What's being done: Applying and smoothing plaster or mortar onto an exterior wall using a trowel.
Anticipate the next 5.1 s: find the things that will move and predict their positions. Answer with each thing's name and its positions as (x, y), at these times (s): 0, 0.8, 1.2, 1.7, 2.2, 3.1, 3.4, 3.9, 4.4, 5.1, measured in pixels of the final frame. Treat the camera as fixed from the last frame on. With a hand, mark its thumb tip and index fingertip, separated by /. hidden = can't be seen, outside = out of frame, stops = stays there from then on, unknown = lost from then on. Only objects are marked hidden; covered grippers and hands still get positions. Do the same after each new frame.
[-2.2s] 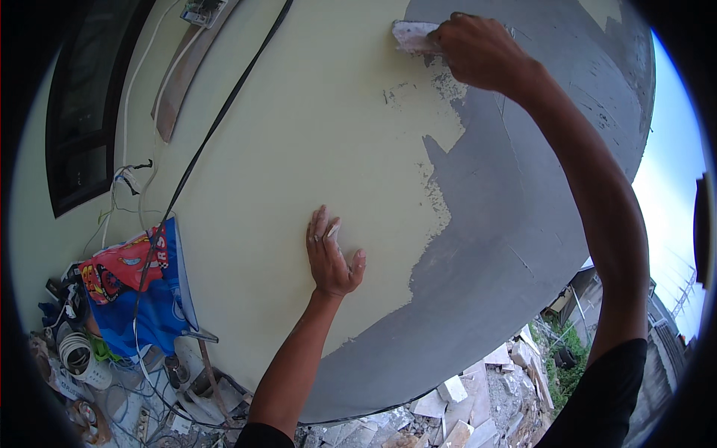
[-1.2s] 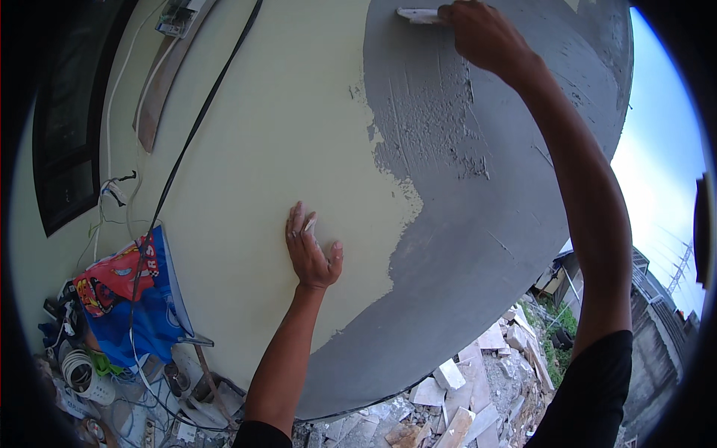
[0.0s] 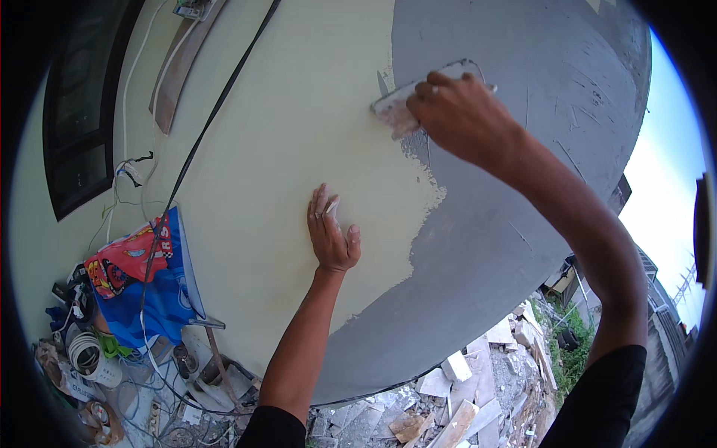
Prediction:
white-pink flat plastic plaster scraper: (423, 99) (640, 146) (649, 86) (639, 93) (627, 102) (645, 87) (650, 82) (634, 65) (612, 45) (640, 95)
left hand: (356, 223)/(337, 196) (350, 222)/(328, 197) (351, 226)/(325, 201) (348, 226)/(326, 201) (350, 224)/(327, 199) (348, 226)/(326, 202) (348, 227)/(326, 204) (343, 227)/(322, 204) (349, 225)/(326, 201) (351, 224)/(329, 201)
right hand: (429, 103)/(430, 102) (650, 176)/(645, 161) (651, 68)/(653, 72) (628, 33)/(622, 29) (633, 127)/(627, 109) outside unknown

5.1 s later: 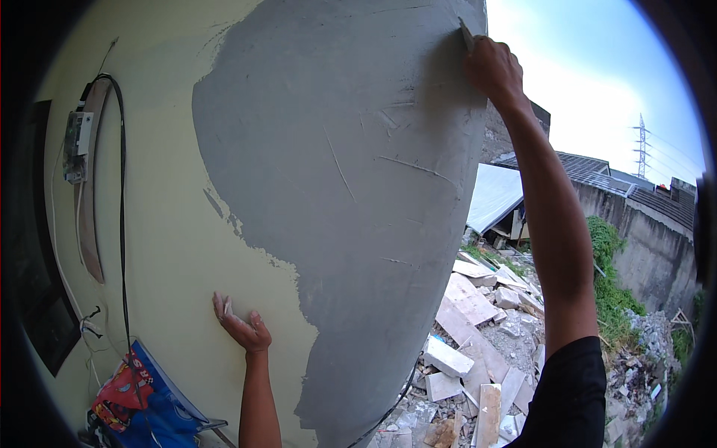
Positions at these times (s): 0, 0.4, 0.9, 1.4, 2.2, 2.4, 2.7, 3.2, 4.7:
white-pink flat plastic plaster scraper: (467, 37) (353, 149) (484, 76) (355, 273) (465, 234) (479, 185) (406, 162) (449, 95) (410, 433)
right hand: (471, 53)/(472, 47) (350, 185)/(350, 163) (491, 94)/(488, 88) (377, 288)/(372, 265) (462, 255)/(466, 240) (471, 208)/(474, 199) (417, 195)/(419, 185) (452, 115)/(446, 108) (422, 434)/(418, 434)

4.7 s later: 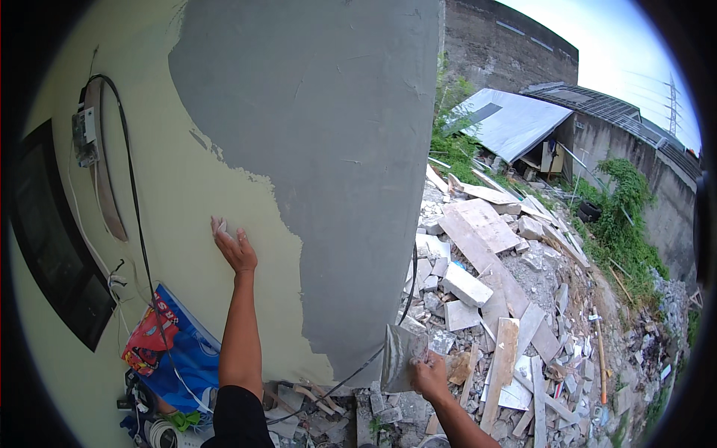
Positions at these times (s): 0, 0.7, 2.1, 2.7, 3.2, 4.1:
white-pink flat plastic plaster scraper: (403, 358) (460, 394) outside (437, 435) (446, 418) (326, 414)
steel trowel with wooden handle: hidden hidden (425, 447) (484, 403) (452, 384) (434, 309)
left hand: (237, 230)/(224, 222) outside outside (422, 436)/(425, 428) (432, 413)/(437, 394) (293, 431)/(288, 404)
right hand: (416, 361)/(412, 360) (475, 390)/(472, 386) outside outside/(501, 440) (479, 426)/(486, 407) (495, 358)/(489, 348)

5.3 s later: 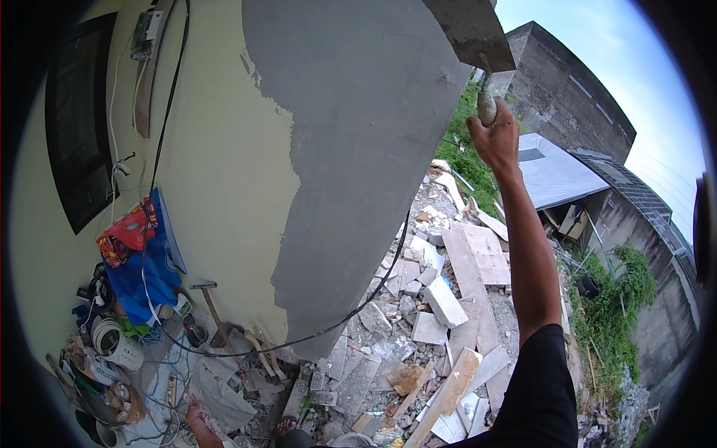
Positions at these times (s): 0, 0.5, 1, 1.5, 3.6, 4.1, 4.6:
white-pink flat plastic plaster scraper: (220, 394) (215, 394) (202, 402) (200, 401) (185, 405) stops
steel trowel with wooden handle: (473, 34) (446, 37) (485, 28) (441, 40) (444, 38) (470, 30) (450, 37)
left hand: (196, 403)/(196, 388) (189, 399)/(189, 386) (180, 404)/(180, 386) (178, 404)/(176, 388) (163, 414)/(161, 396) unknown
right hand: (470, 119)/(483, 113) (467, 124)/(479, 120) (476, 111)/(486, 108) (465, 126)/(473, 120) (455, 119)/(464, 115) (458, 125)/(466, 119) (459, 124)/(470, 123)

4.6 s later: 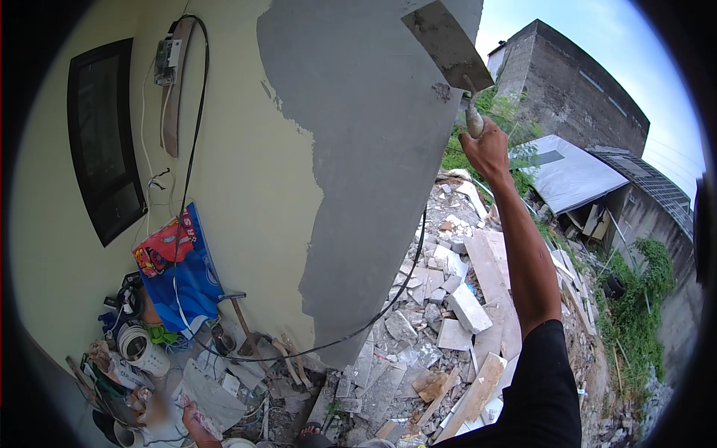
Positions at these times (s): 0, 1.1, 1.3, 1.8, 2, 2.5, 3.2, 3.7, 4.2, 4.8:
white-pink flat plastic plaster scraper: (211, 400) (207, 400) (212, 401) (218, 395) (223, 392) (229, 382) (238, 384) (352, 375) (416, 308) (498, 206)
steel trowel with wooden handle: (450, 50) (470, 37) (436, 48) (471, 97) (469, 102) (489, 148) (444, 248) (318, 328) (279, 304) (260, 361)
left hand: (188, 404)/(189, 390) (187, 401)/(185, 388) (187, 402)/(184, 389) (196, 401)/(195, 383) (200, 397)/(199, 381) (204, 386)/(205, 369) (218, 380)/(223, 365) (324, 373)/(341, 363) (319, 359)/(318, 350) (265, 398)/(258, 380)
right hand: (466, 131)/(477, 129) (464, 126)/(472, 124) (458, 128)/(467, 126) (489, 180)/(499, 170) (488, 181)/(498, 174) (457, 209)/(458, 211) (425, 294)/(424, 299) (344, 400)/(347, 380) (422, 336)/(421, 331) (510, 216)/(511, 205)

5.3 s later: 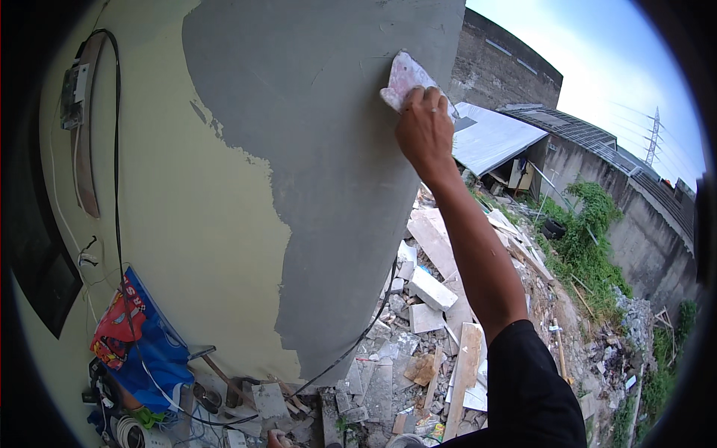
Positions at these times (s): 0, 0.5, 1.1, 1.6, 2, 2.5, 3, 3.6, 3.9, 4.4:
white-pink flat plastic plaster scraper: (412, 87) (428, 56) (419, 98) (455, 67) (373, 118) (392, 84) (411, 159) (424, 106) (431, 87) (370, 128)
steel trowel with wooden handle: (270, 404) (270, 406) (277, 404) (277, 405) (272, 402) (278, 406) (288, 401) (290, 402) (288, 398) (286, 405)
left hand: (296, 447)/(275, 428) (301, 444)/(284, 434) (303, 444)/(286, 430) (302, 445)/(284, 431) (295, 442)/(274, 424) (302, 445)/(284, 430) outside/(289, 438) (307, 445)/(295, 435) (302, 438)/(290, 429) (308, 445)/(294, 437)
right hand: (419, 115)/(422, 104) (460, 79)/(443, 63) (440, 124)/(425, 106) (464, 100)/(459, 86) (390, 142)/(389, 130) (403, 100)/(395, 87) (429, 168)/(416, 153) (457, 124)/(439, 109) (465, 111)/(444, 95) (378, 143)/(377, 135)

